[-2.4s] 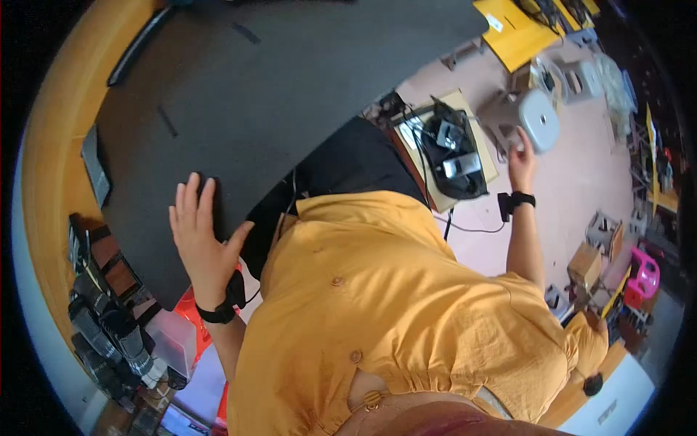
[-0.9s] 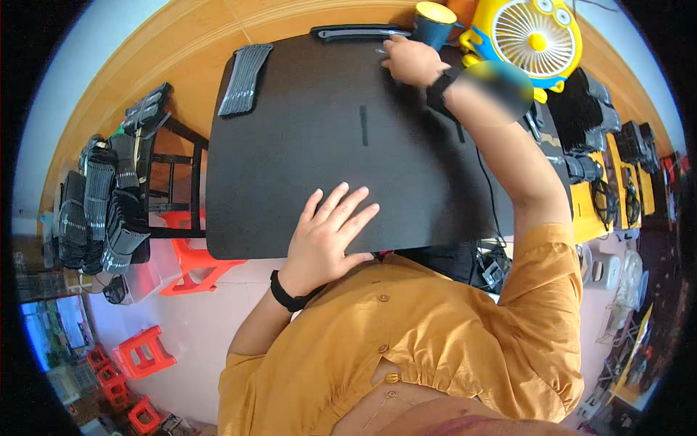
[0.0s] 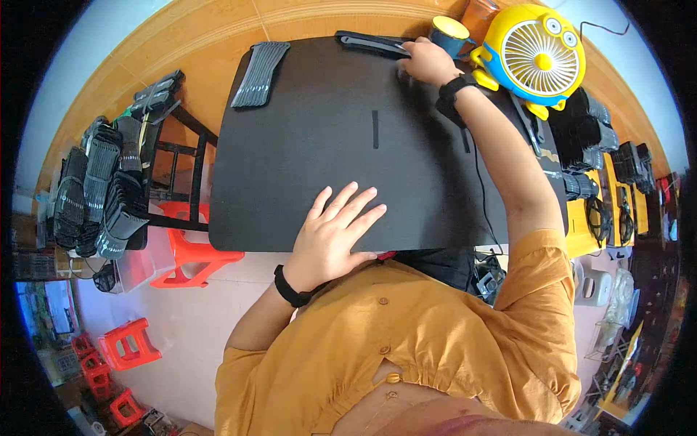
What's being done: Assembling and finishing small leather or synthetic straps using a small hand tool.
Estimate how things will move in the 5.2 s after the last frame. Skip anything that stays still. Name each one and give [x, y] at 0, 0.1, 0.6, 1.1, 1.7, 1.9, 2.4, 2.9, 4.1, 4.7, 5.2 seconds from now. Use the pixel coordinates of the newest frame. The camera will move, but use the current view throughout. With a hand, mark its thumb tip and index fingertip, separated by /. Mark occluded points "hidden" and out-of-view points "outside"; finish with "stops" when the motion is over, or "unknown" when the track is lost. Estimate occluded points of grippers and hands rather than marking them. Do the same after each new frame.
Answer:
stack of black straps with white logo: [372, 45] [376, 43] [341, 81] [378, 116] [360, 112] [361, 108] [348, 83] [343, 89] [348, 91] stops
second stack of black straps: [372, 40] [376, 39] [343, 76] [383, 96] [402, 54] [406, 64] [406, 64] [405, 64] [492, 176] [492, 176] [509, 182]
yellow-handled awl: hidden hidden [394, 90] [430, 122] [430, 72] [422, 111] [420, 146] hidden hidden [513, 180] [522, 176]
left hand: [375, 255]/[383, 209] [376, 254]/[384, 208] [346, 106]/[359, 115] [390, 113]/[401, 122] [367, 105]/[379, 116] [370, 103]/[382, 113] [373, 109]/[388, 114] [366, 105]/[375, 113] stops
right hand: [399, 66]/[402, 52] [404, 55]/[409, 42] [368, 108]/[376, 88] [404, 120]/[403, 118] [415, 71]/[422, 51] [390, 114]/[397, 119] [388, 131]/[389, 139] [421, 84]/[427, 72] [495, 119]/[492, 102] [495, 187]/[499, 156] [511, 185]/[511, 172]

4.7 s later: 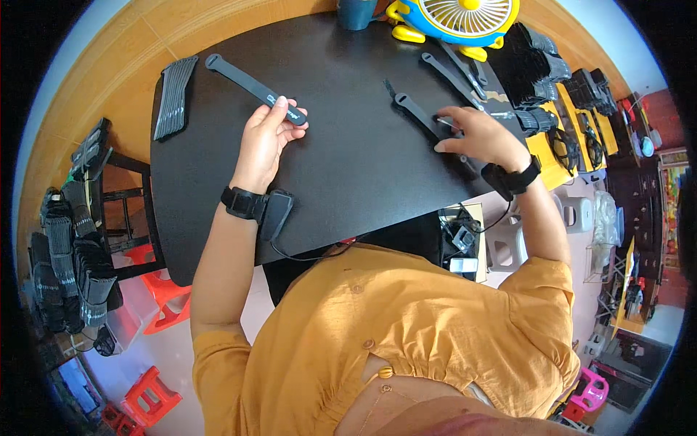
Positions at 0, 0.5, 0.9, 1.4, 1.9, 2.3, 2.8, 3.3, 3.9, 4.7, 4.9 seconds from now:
stack of black straps with white logo: [256, 87] [258, 88] [264, 84] [259, 86] [257, 87] [260, 81] [277, 82] [264, 90] [264, 86] [279, 89] [279, 91]
second stack of black straps: [435, 131] [457, 134] [434, 147] [494, 141] [447, 105] [441, 101] stops
yellow-handled awl: [461, 131] [470, 125] [433, 133] [410, 125] [382, 117] [354, 110] [335, 126] [332, 126] [333, 128] [329, 124] [335, 123]
left hand: [280, 98]/[296, 104] [284, 98]/[298, 105] [289, 97]/[302, 103] [284, 97]/[297, 103] [281, 100]/[295, 104] [282, 96]/[300, 96] [284, 102]/[307, 100] [271, 101]/[292, 95] [276, 101]/[297, 95] [296, 104]/[304, 126] [304, 111]/[309, 132]
right hand: [443, 142]/[441, 109] [459, 136]/[457, 122] [417, 132]/[430, 127] [483, 122]/[491, 133] [439, 98]/[452, 89] [342, 106]/[350, 117] [321, 123]/[320, 136] [324, 130]/[325, 127] [323, 127]/[323, 135] [327, 123]/[304, 105] [329, 119]/[307, 102]

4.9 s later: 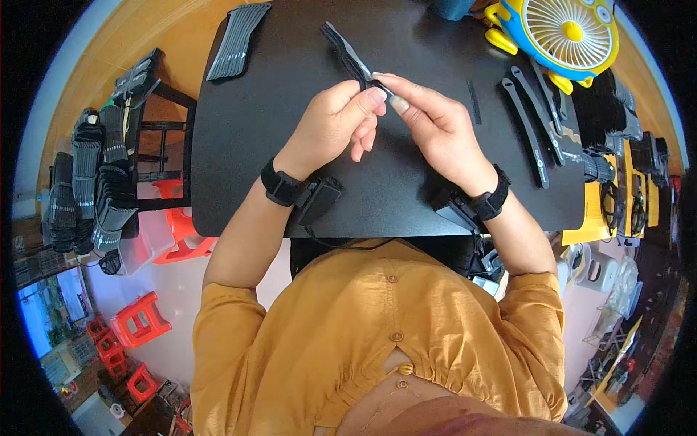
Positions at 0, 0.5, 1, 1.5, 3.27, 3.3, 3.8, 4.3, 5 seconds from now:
stack of black straps with white logo: [354, 61] [378, 46] [422, 68] [384, 101] [337, 59] [337, 59] [344, 61] [342, 60] [360, 49]
yellow-handled awl: [407, 112] [444, 93] [456, 117] [448, 118] [506, 86] [505, 87] [496, 91] [492, 89] [500, 77]
single black strap with white logo: hidden [393, 69] [436, 69] [418, 82] [411, 72] [412, 74] [416, 80] [418, 78] [425, 76]
left hand: [377, 91]/[377, 113] [390, 106]/[391, 126] [409, 145]/[416, 139] [390, 129]/[396, 119] [357, 72]/[357, 71] [356, 76]/[356, 76] [362, 74]/[355, 74] [359, 73]/[352, 72] [378, 48]/[378, 62]
right hand: [402, 107]/[383, 81] [408, 87]/[404, 64] [450, 59]/[441, 63] [450, 55]/[450, 65] [478, 74]/[480, 79] [475, 78]/[480, 87] [475, 90]/[481, 98] [473, 84]/[478, 93] [472, 55]/[469, 55]

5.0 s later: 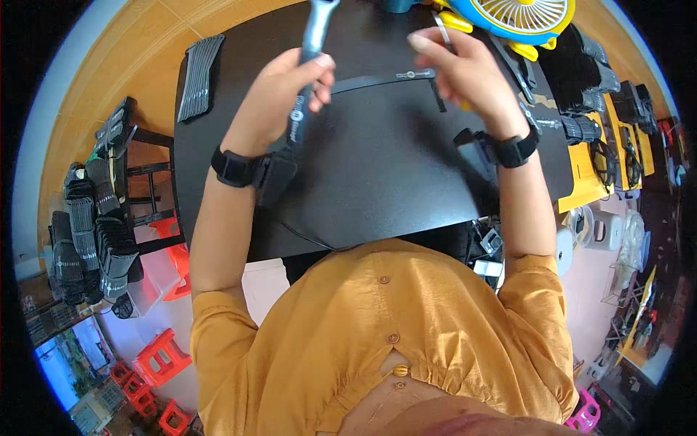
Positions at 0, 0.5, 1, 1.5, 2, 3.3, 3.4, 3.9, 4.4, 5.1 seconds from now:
stack of black straps with white logo: [307, 65] [371, 80] [290, 57] [294, 63] [294, 64] [298, 63] [299, 67] [334, 59] [360, 73] [360, 85]
yellow-handled awl: [453, 59] [409, 71] [362, 112] [363, 115] [362, 115] [367, 111] [368, 110] [402, 82] [407, 100] [387, 119]
single black strap with white logo: hidden hidden hidden hidden hidden hidden hidden [349, 80] [367, 74] [371, 100]
left hand: [324, 61]/[328, 73] [361, 107]/[385, 114] [295, 76]/[319, 67] [300, 78]/[326, 71] [299, 79]/[324, 70] [335, 87]/[336, 108] [334, 91]/[334, 113] [366, 118]/[356, 139] [362, 123]/[362, 115] [367, 121]/[364, 100]
right hand: [418, 44]/[418, 44] [387, 39]/[380, 51] [352, 111]/[355, 109] [352, 114]/[355, 114] [352, 112]/[353, 119] [356, 105]/[335, 82] [357, 106]/[337, 83] [361, 81]/[357, 66] [362, 107]/[366, 101] [354, 135]/[353, 135]

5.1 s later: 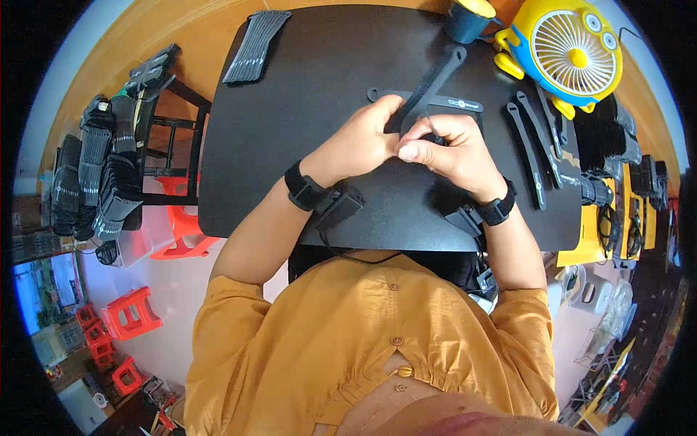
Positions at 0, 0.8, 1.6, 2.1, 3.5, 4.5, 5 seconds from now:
stack of black straps with white logo: [419, 100] [372, 73] [364, 81] [352, 87] [342, 84] stops
yellow-handled awl: [438, 140] [577, 122] [546, 121] [503, 126] stops
single black strap with white logo: [426, 118] [516, 68] [457, 94] [423, 117] [432, 95] [436, 96] [439, 96]
left hand: [416, 136]/[416, 116] [365, 86]/[366, 76] [382, 88]/[402, 96] [374, 107]/[373, 109] [367, 103]/[353, 109] [368, 102]/[354, 109] [367, 97]/[351, 99]
right hand: [405, 146]/[402, 145] [605, 93]/[587, 84] [557, 88]/[531, 84] [478, 121]/[476, 114] [480, 116]/[481, 124] [480, 116]/[482, 127] [485, 113]/[486, 116]

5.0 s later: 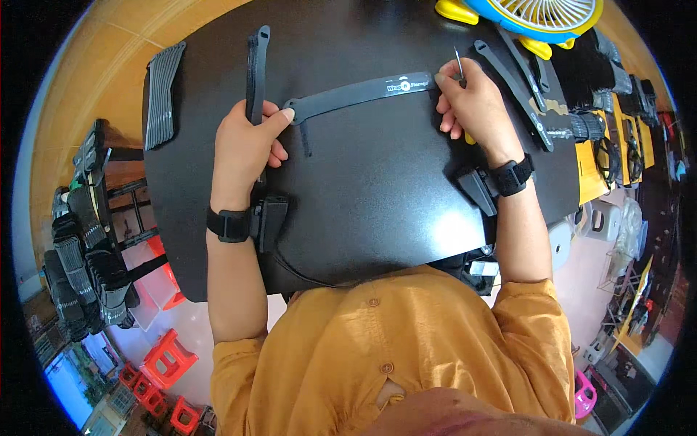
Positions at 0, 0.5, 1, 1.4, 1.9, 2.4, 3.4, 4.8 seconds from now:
stack of black straps with white logo: [255, 107] [248, 96] [326, 132] [369, 106] [266, 65] [268, 72] [267, 91] [302, 71]
yellow-handled awl: [464, 92] [481, 87] [422, 80] [423, 86] [348, 140] [347, 142] [351, 129] [399, 111]
single black strap with white logo: [362, 94] [348, 117] [348, 117] [348, 117] [348, 117] [348, 117] [348, 117] hidden
left hand: [290, 108]/[275, 114] [273, 91]/[275, 103] [338, 137]/[358, 150] [343, 144]/[372, 159] [278, 96]/[309, 82] [269, 96]/[304, 82] [289, 90]/[311, 108] [343, 130]/[335, 155]
right hand: [440, 78]/[442, 80] [451, 70]/[443, 60] [379, 50]/[373, 53] [398, 43]/[382, 58] [332, 137]/[336, 142] [332, 137]/[339, 152] [337, 124]/[308, 96] [355, 104]/[353, 97]

